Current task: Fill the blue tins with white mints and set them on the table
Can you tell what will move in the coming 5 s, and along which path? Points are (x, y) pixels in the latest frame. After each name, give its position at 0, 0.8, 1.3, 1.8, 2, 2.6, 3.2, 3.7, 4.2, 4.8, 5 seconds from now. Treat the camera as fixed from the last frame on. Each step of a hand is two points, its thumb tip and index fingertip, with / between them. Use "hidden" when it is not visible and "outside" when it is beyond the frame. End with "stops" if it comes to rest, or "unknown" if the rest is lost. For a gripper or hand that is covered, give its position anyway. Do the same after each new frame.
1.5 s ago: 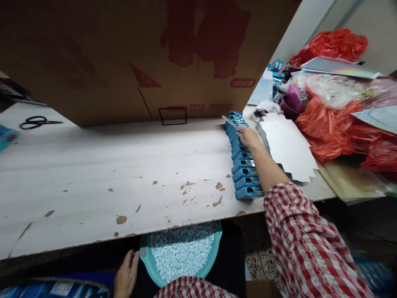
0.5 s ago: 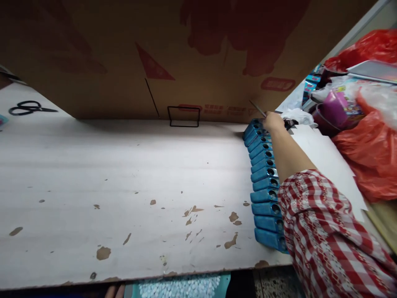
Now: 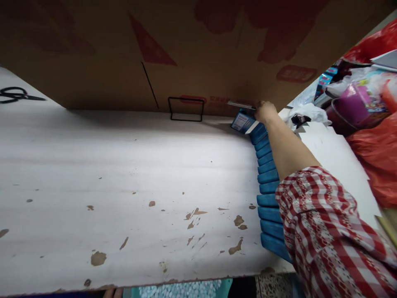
narrow metal scoop: (243, 106) (216, 235) outside outside outside (202, 282) (185, 266) outside outside (186, 276) (188, 274)
blue mint tin: hidden hidden outside outside outside outside outside (155, 295) (157, 293) outside outside
right hand: (256, 112)/(254, 109) (205, 267)/(204, 243) outside outside outside outside/(209, 277) (189, 280)/(187, 264) outside outside (187, 280)/(181, 275) (195, 289)/(192, 274)

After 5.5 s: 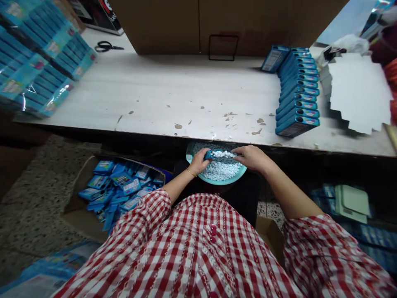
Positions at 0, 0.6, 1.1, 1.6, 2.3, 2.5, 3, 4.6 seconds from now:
narrow metal scoop: (226, 155) (231, 161) (219, 159) (221, 155) (220, 161) (219, 162) (223, 154) hidden
blue mint tin: (211, 155) (202, 157) (195, 153) (208, 156) (207, 158) (204, 157) (205, 155) (250, 104)
left hand: (211, 160)/(212, 152) (203, 155)/(199, 151) (195, 155)/(192, 149) (207, 161)/(209, 153) (207, 156)/(203, 152) (203, 156)/(200, 151) (206, 159)/(205, 151) (143, 175)/(139, 177)
right hand: (235, 158)/(230, 154) (236, 166)/(234, 163) (226, 165)/(223, 161) (229, 159)/(227, 155) (223, 163)/(222, 161) (220, 164)/(220, 160) (233, 159)/(229, 155) unknown

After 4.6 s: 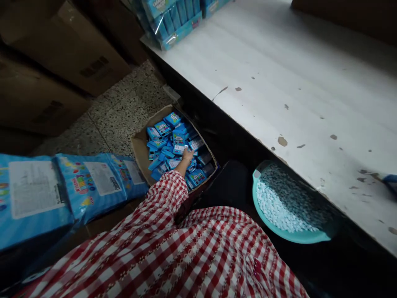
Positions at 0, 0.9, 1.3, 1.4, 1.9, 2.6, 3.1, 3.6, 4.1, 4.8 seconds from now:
narrow metal scoop: hidden (378, 254) (344, 254) (331, 236) (310, 227) (314, 234) (284, 200) (310, 208) (317, 215) (281, 200)
blue mint tin: hidden hidden hidden (197, 150) (198, 151) (241, 195) (245, 196) (279, 188) (285, 193) (280, 196)
left hand: (196, 149)/(192, 148) (204, 148)/(199, 140) (199, 148)/(198, 144) (197, 149)/(197, 147) (201, 150)/(198, 147) (237, 199)/(249, 184) (242, 200)/(242, 183) (275, 193)/(278, 181) (281, 199)/(291, 193) (289, 193)/(276, 183)

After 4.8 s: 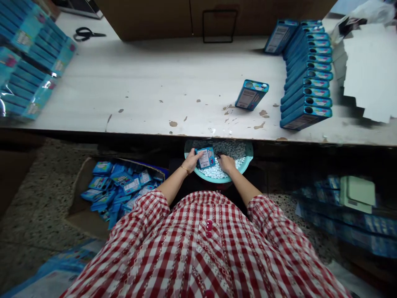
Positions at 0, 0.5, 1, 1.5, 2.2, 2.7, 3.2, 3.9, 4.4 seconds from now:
narrow metal scoop: (219, 158) (226, 150) (218, 149) (221, 158) (222, 152) (224, 151) (221, 157) (223, 153) (221, 153)
blue mint tin: (205, 157) (200, 150) (209, 151) (206, 156) (206, 151) (207, 152) (207, 157) (204, 153) (209, 154)
left hand: (205, 151)/(200, 151) (200, 155)/(197, 147) (208, 157)/(208, 148) (204, 151)/(200, 151) (207, 157)/(206, 149) (206, 157)/(205, 149) (205, 151)/(201, 151) (205, 158)/(204, 149) (207, 160)/(207, 151)
right hand: (218, 160)/(219, 157) (233, 157)/(231, 152) (227, 154)/(227, 150) (221, 160)/(220, 158) (233, 158)/(229, 152) (235, 156)/(234, 150) (220, 160)/(219, 157) (232, 159)/(229, 153) (231, 155)/(230, 152)

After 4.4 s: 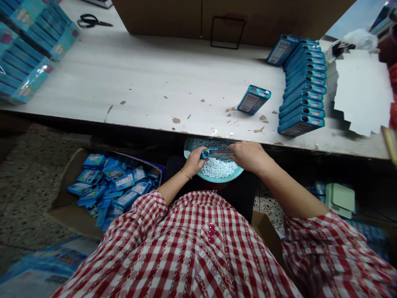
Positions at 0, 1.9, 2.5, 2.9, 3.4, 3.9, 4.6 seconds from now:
narrow metal scoop: (223, 152) (229, 146) (232, 161) (221, 157) (224, 153) (220, 154) (216, 158)
blue mint tin: (208, 153) hidden (250, 109) stops
blue mint tin: hidden (129, 181) (183, 173) (183, 178) (198, 160) (212, 153) (203, 155)
left hand: (207, 159)/(208, 150) (136, 185)/(133, 182) (178, 183)/(179, 172) (184, 191)/(185, 176) (196, 165)/(195, 154) (212, 159)/(211, 150) (203, 150)/(199, 149)
right hand: (232, 155)/(231, 152) (227, 155)/(229, 148) (238, 165)/(237, 160) (217, 160)/(216, 156) (231, 161)/(229, 156) (228, 157)/(226, 155) (217, 161)/(215, 157)

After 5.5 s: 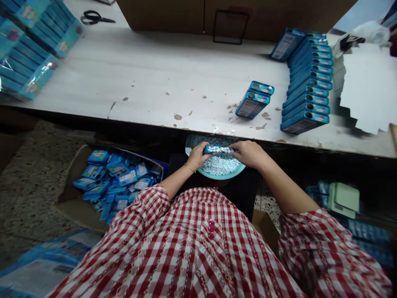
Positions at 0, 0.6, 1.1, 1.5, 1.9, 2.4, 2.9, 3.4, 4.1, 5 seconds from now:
narrow metal scoop: (223, 150) (224, 155) (221, 151) (222, 151) (226, 150) (224, 151) (222, 152) (220, 151) (230, 140) hidden
blue mint tin: (211, 150) (204, 153) (196, 148) (207, 150) (207, 151) (204, 152) (195, 146) (209, 152) (203, 146) (238, 119)
left hand: (212, 155)/(210, 146) (204, 148)/(199, 145) (195, 149)/(191, 142) (210, 156)/(208, 146) (209, 156)/(207, 147) (205, 151)/(201, 145) (197, 151)/(192, 143) (210, 157)/(209, 148) (200, 153)/(201, 143) (142, 178)/(137, 178)

